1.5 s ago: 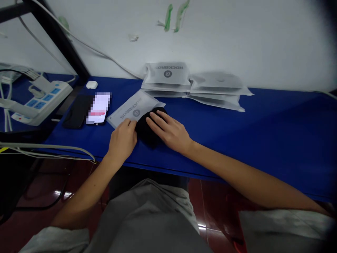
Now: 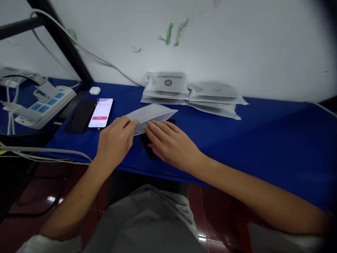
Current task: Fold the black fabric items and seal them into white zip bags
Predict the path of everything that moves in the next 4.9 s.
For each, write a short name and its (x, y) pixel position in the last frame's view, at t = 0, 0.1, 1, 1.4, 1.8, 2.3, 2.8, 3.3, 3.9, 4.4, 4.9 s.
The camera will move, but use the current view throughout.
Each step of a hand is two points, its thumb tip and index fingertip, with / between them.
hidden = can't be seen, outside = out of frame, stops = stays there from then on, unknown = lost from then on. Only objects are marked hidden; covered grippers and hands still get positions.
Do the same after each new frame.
black fabric item: (154, 142) (154, 144) (156, 138) (158, 149) (159, 161) (160, 178) (156, 170) (152, 156) (152, 151) (149, 140) hidden
white zip bag: (149, 117) (152, 121) (138, 113) (140, 117) (141, 122) (143, 125) (145, 126) (147, 122) (139, 124) (140, 126) (143, 124)
left hand: (134, 126)/(138, 123) (133, 126)/(137, 123) (123, 120)/(127, 118) (126, 121)/(129, 119) (135, 127)/(136, 125) (137, 131)/(138, 129) (140, 133)/(139, 132) (143, 132)/(141, 136) (144, 134)/(148, 135) (138, 144)/(143, 136) (146, 136)/(151, 133)
right hand: (151, 144)/(145, 132) (149, 138)/(145, 135) (154, 145)/(158, 143) (163, 169)/(158, 147) (168, 181)/(157, 155) (171, 176)/(155, 167) (162, 181)/(149, 173) (159, 160)/(147, 157) (153, 143)/(144, 138) (154, 131)/(149, 127) (146, 131)/(129, 129)

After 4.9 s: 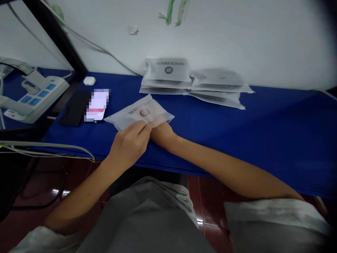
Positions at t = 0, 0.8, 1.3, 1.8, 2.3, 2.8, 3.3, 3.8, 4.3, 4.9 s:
black fabric item: hidden hidden (152, 129) (162, 108) (168, 104) hidden hidden hidden hidden hidden
white zip bag: (142, 115) (145, 122) (147, 119) (161, 108) (168, 102) (156, 105) (149, 108) (159, 105) (159, 105) (163, 104)
left hand: (145, 128)/(151, 125) (134, 142)/(137, 129) (121, 134)/(132, 127) (129, 108)/(135, 106) (133, 103)/(137, 103) (138, 102)/(143, 105) (138, 104)/(143, 107) (134, 104)/(138, 107) (142, 107)/(150, 105) (142, 108)/(149, 112)
right hand: (145, 123)/(128, 121) (157, 139)/(154, 115) (173, 133)/(167, 121) (193, 107)/(191, 111) (195, 104)/(189, 99) (146, 101)/(144, 105) (153, 98)/(150, 106) (167, 98)/(164, 105) (165, 109)/(164, 112) (170, 111)/(168, 112)

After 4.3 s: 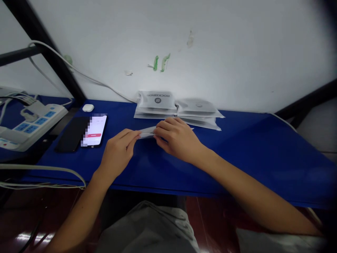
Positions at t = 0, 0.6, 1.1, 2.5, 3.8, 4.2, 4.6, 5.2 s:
white zip bag: (152, 132) (155, 132) (151, 130) (153, 136) (158, 137) (165, 113) (162, 94) (159, 93)
left hand: (137, 135)/(144, 133) (137, 136)/(143, 138) (126, 135)/(132, 135) (134, 136)/(132, 130) (136, 135)/(135, 141) (141, 112)/(140, 117) (140, 96)/(141, 99) (140, 95)/(140, 97)
right hand: (156, 136)/(156, 137) (161, 137)/(159, 137) (173, 133)/(171, 135) (172, 140)/(172, 144) (180, 142)/(179, 146) (188, 121)/(188, 125) (183, 101)/(181, 104) (178, 100)/(175, 102)

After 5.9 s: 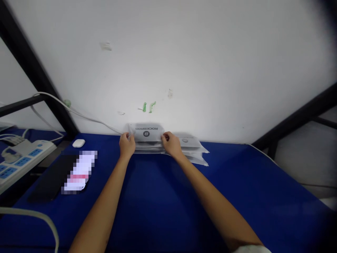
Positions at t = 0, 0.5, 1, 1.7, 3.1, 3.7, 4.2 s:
white zip bag: (147, 134) (146, 133) (145, 133) (145, 132) (122, 160) stops
left hand: (131, 135)/(130, 133) (132, 135)/(133, 134) (131, 134)/(132, 134) (130, 134)/(130, 131) (137, 187)/(137, 173) (166, 168)/(165, 156) (179, 150)/(178, 150)
right hand: (163, 137)/(162, 136) (160, 133)/(161, 136) (160, 134)/(160, 140) (163, 132)/(164, 132) (153, 187)/(152, 173) (173, 167)/(173, 157) (206, 152)/(202, 146)

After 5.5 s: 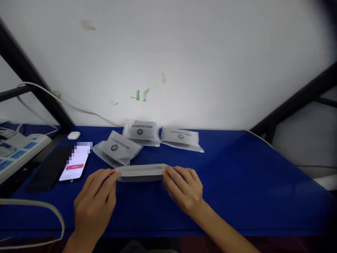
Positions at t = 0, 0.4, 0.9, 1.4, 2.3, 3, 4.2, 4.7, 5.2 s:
white zip bag: (117, 148) (117, 148) (117, 148) (117, 148) (117, 148) (114, 151) (139, 127) (144, 120) (143, 122)
white zip bag: (141, 172) (134, 184) (136, 188) stops
left hand: (112, 180)/(122, 174) (112, 208)/(120, 205) (116, 154)/(113, 146) (125, 133)/(126, 131) (128, 125)/(128, 125) (112, 138)/(108, 137) unknown
right hand: (167, 177)/(162, 176) (159, 203)/(155, 204) (155, 150)/(154, 150) (158, 140)/(157, 144) (160, 126)/(158, 128) (137, 147)/(140, 152) (156, 122)/(156, 123) (159, 116)/(159, 118) (158, 116)/(160, 125)

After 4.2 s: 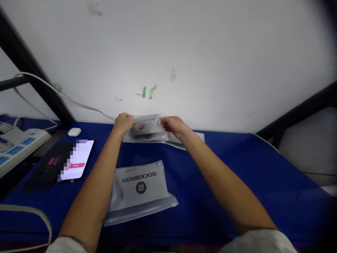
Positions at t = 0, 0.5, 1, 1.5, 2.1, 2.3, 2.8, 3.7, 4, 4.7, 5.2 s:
white zip bag: (145, 126) (149, 119) (148, 120) (145, 121) stops
white zip bag: (141, 192) (141, 192) (141, 192) (141, 192) (141, 192) (141, 192) (141, 192) (138, 184) (137, 179) (135, 163) (133, 162)
right hand: (162, 122)/(162, 123) (165, 115)/(165, 118) (164, 115)/(166, 124) (161, 118)/(162, 124) (161, 116)/(162, 122) (161, 116)/(162, 120) (156, 159)/(151, 150) (157, 185)/(153, 173) (154, 187)/(153, 169) (158, 178)/(150, 167) (157, 178)/(152, 174)

